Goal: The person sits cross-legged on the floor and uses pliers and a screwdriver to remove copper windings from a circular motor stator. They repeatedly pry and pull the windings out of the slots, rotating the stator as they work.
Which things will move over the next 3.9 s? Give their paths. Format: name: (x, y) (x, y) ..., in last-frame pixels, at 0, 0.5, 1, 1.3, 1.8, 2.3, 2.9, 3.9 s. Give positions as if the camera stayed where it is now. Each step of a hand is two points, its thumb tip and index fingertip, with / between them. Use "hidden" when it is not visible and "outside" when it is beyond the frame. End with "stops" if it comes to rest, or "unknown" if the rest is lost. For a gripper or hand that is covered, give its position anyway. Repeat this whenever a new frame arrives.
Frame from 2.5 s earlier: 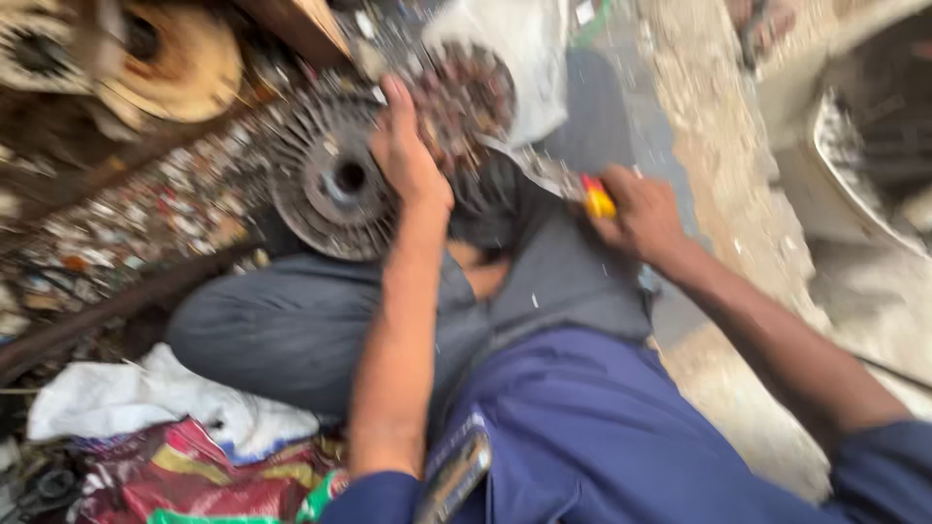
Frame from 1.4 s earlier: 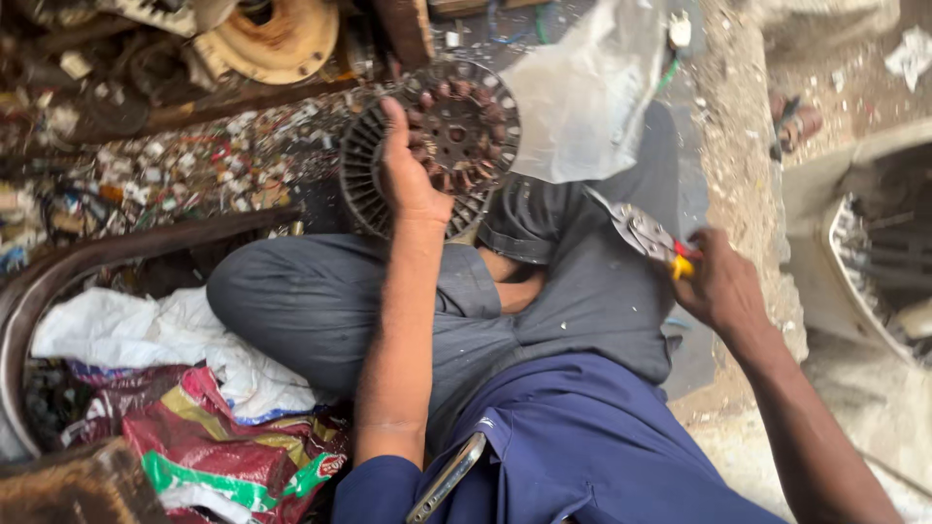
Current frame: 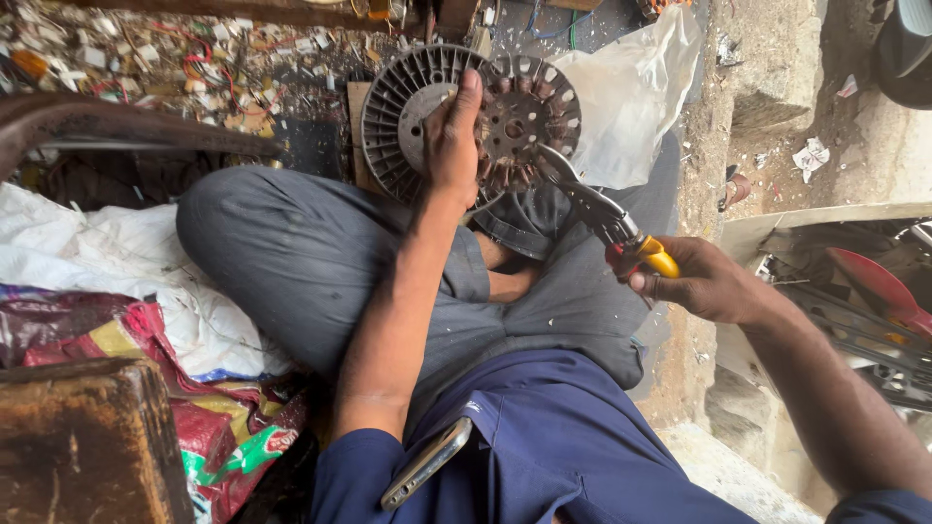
round motor stator with copper windings: (514, 125) (544, 145) (541, 143) (542, 145) (539, 124) (525, 105) (522, 122) (544, 118)
snips with red and yellow handles: (623, 236) (608, 240) (625, 246) (603, 226) (621, 235) (590, 209) (614, 237) (632, 223)
left hand: (467, 75)/(484, 110) (511, 105)/(514, 138) (492, 86)/(510, 112) (544, 78)/(536, 107) (495, 68)/(511, 94) (505, 45)/(499, 90) (468, 68)/(500, 84) (490, 82)/(509, 102)
right hand: (629, 286)/(613, 266) (590, 265)/(616, 255) (626, 276)/(637, 257) (592, 259)/(618, 247) (613, 260)/(628, 256) (591, 228)/(612, 217) (617, 282)/(627, 259) (625, 255)/(654, 244)

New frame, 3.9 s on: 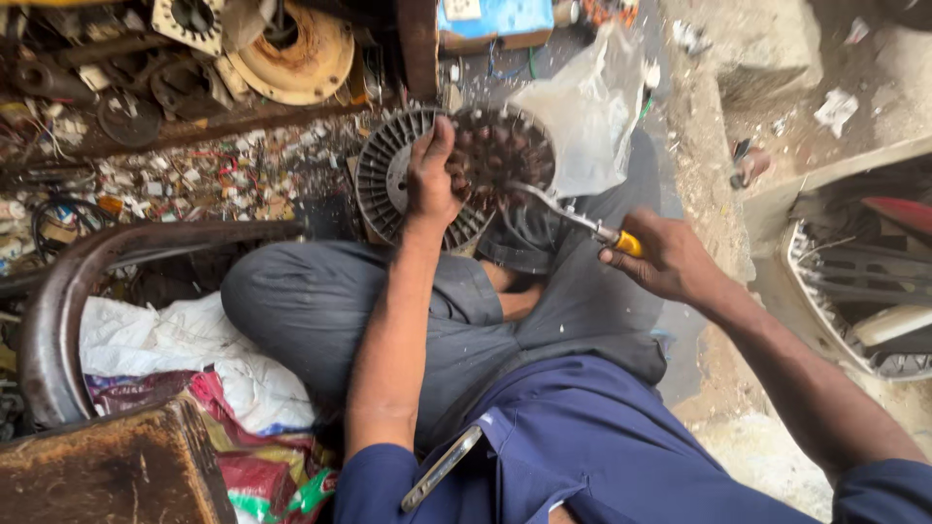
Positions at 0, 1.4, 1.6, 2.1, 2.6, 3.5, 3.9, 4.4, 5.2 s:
round motor stator with copper windings: (497, 159) (485, 175) (478, 166) (469, 166) (474, 155) (478, 160) (429, 137) (435, 138) (453, 152)
snips with red and yellow handles: (601, 233) (586, 240) (592, 236) (563, 234) (580, 227) (576, 233) (578, 232) (657, 149) (569, 304)
left hand: (443, 140)/(464, 152) (433, 151)/(456, 162) (413, 153)/(449, 151) (416, 127)/(437, 151) (408, 128)/(444, 127) (417, 128)/(451, 139) (368, 114)/(405, 110) (388, 122)/(407, 117) (416, 145)/(429, 128)
right hand: (601, 263)/(628, 248) (588, 270)/(606, 259) (599, 269)/(601, 247) (565, 247)/(581, 221) (577, 253)/(600, 242) (568, 258)/(577, 244) (587, 248)/(598, 233) (653, 175)/(683, 170) (571, 341)/(571, 335)

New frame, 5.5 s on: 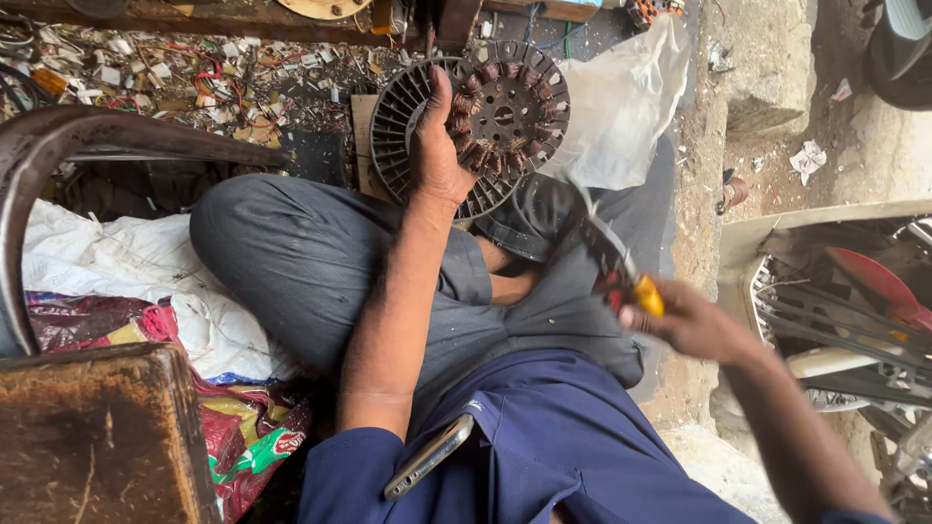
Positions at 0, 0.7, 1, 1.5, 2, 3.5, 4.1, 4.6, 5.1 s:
round motor stator with copper windings: (505, 111) (535, 136) (546, 138) (513, 128) (500, 137) (515, 131) (505, 114) (524, 101) (496, 100)
snips with red and yellow handles: (622, 269) (632, 241) (613, 227) (622, 226) (575, 221) (605, 221) (602, 211) (590, 194) (605, 206)
left hand: (436, 75)/(480, 68) (473, 94)/(498, 121) (487, 91)/(515, 109) (462, 86)/(501, 79) (459, 84)/(487, 87) (442, 97)/(495, 97) (445, 75)/(470, 94) (450, 87)/(494, 88) (418, 82)/(461, 62)
right hand: (618, 322)/(602, 295) (630, 278)/(633, 253) (603, 246)/(629, 241) (626, 260)/(635, 238) (595, 249)/(610, 230) (604, 248)/(620, 224) (598, 239)/(619, 237) (580, 221)/(585, 203) (596, 235)/(616, 224)

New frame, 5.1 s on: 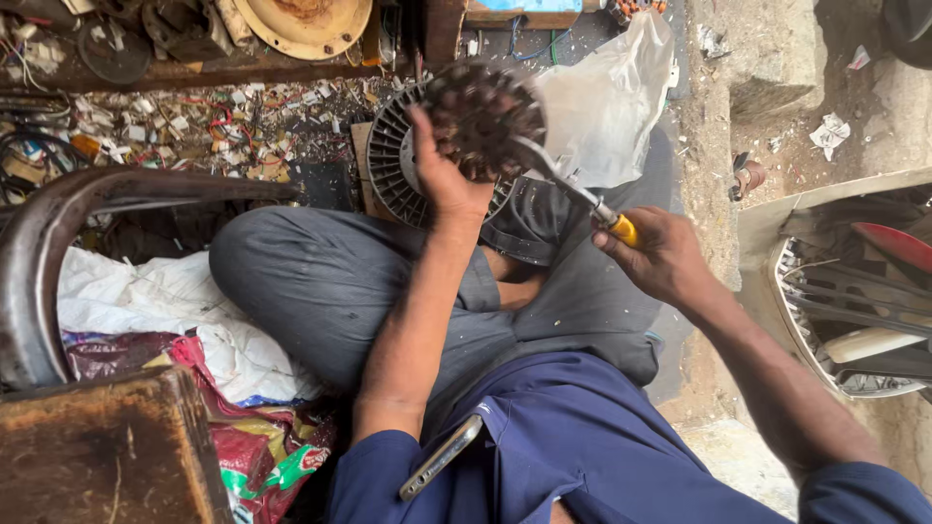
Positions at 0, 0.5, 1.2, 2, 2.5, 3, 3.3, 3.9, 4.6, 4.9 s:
round motor stator with copper windings: (484, 122) (472, 117) (526, 143) (507, 136) (501, 142) (492, 111) (495, 130) (474, 121) (475, 118) (509, 128)
snips with red and yellow handles: (603, 213) (571, 203) (607, 210) (607, 230) (601, 237) (604, 195) (614, 213) (614, 235) (619, 301) (615, 297)
left hand: (408, 114)/(448, 91) (412, 88)/(430, 81) (482, 116)/(503, 118) (433, 122)/(487, 106) (411, 128)/(465, 103) (422, 106)/(459, 92) (417, 119)/(467, 97) (405, 105)/(443, 87) (405, 100)/(438, 88) (443, 101)/(478, 99)
right hand: (596, 242)/(615, 229) (569, 215)/(593, 197) (597, 229)/(607, 200) (598, 260)/(611, 240) (593, 259)/(607, 228) (590, 223)/(629, 218) (610, 237)/(641, 213) (625, 246)/(633, 233) (634, 322)/(640, 279) (604, 96)/(520, 100)

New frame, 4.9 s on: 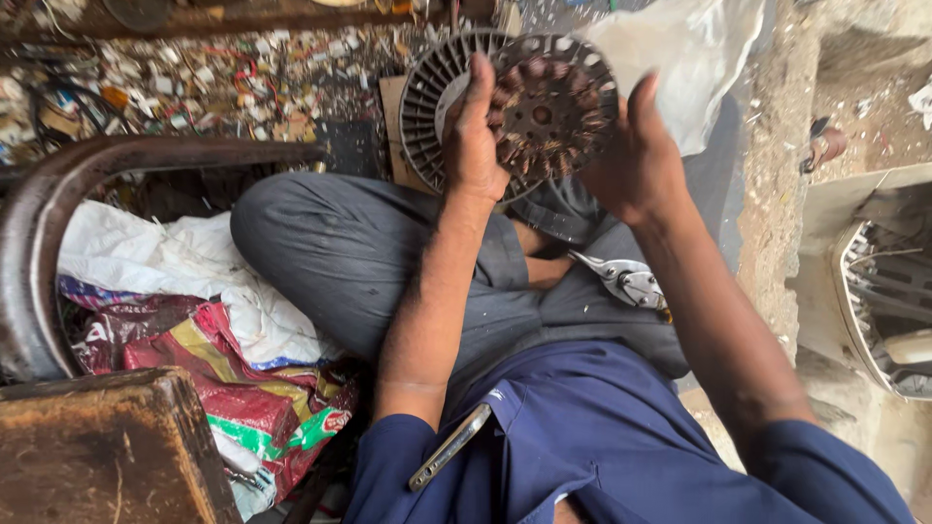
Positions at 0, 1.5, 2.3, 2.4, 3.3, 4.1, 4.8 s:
round motor stator with copper windings: (546, 108) (441, 83) (468, 125) (468, 124) (475, 138) (469, 131) (486, 117)
left hand: (476, 75)/(514, 73) (359, 78)/(417, 27) (390, 106)/(437, 79) (392, 107)/(440, 78) (397, 118)/(451, 96) (397, 111)/(449, 88) (429, 90)/(462, 80)
right hand: (659, 80)/(562, 77) (565, 168)/(574, 98) (620, 170)/(631, 164) (608, 171)/(617, 163) (606, 222)/(613, 210) outside outside

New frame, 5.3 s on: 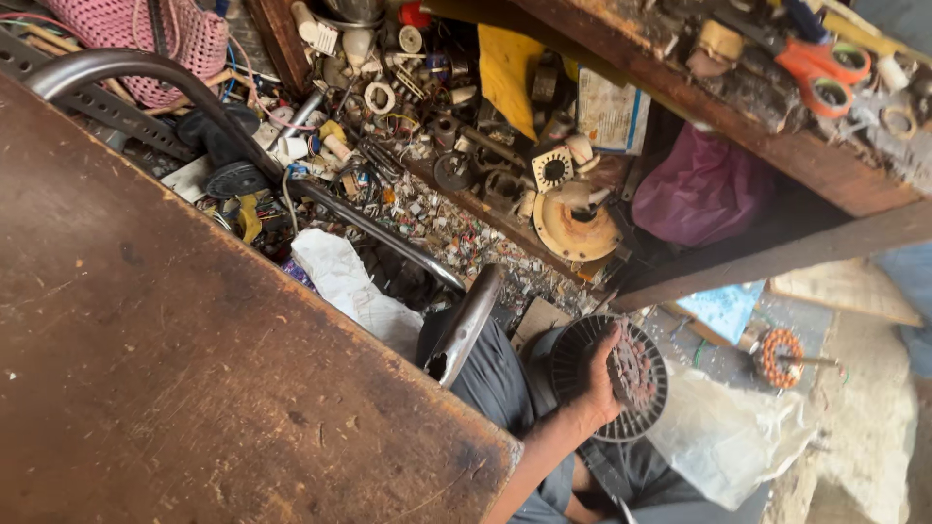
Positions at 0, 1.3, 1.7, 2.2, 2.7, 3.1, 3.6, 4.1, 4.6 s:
round motor stator with copper windings: (633, 373) (674, 364) (678, 368) (686, 373) (681, 369) (693, 387) (696, 397) (681, 375) (667, 359)
screwdriver with orange handle: hidden (705, 523) (687, 471) (701, 490) (735, 511) (703, 440) (719, 467) outside (828, 507)
left hand: (611, 331)/(627, 328) (628, 327)/(692, 334) (644, 337)/(702, 337) (644, 336)/(714, 341) (647, 330)/(717, 339) (659, 348)/(721, 345) (665, 360)/(723, 354) (658, 342)/(708, 323) (632, 319)/(692, 313)
right hand: (665, 164)/(683, 134) outside/(695, 523) (697, 482)/(674, 471) (712, 500)/(688, 490) outside/(736, 511) (683, 445)/(696, 421) (698, 440)/(707, 436) (708, 459)/(713, 459) (835, 472)/(842, 467)

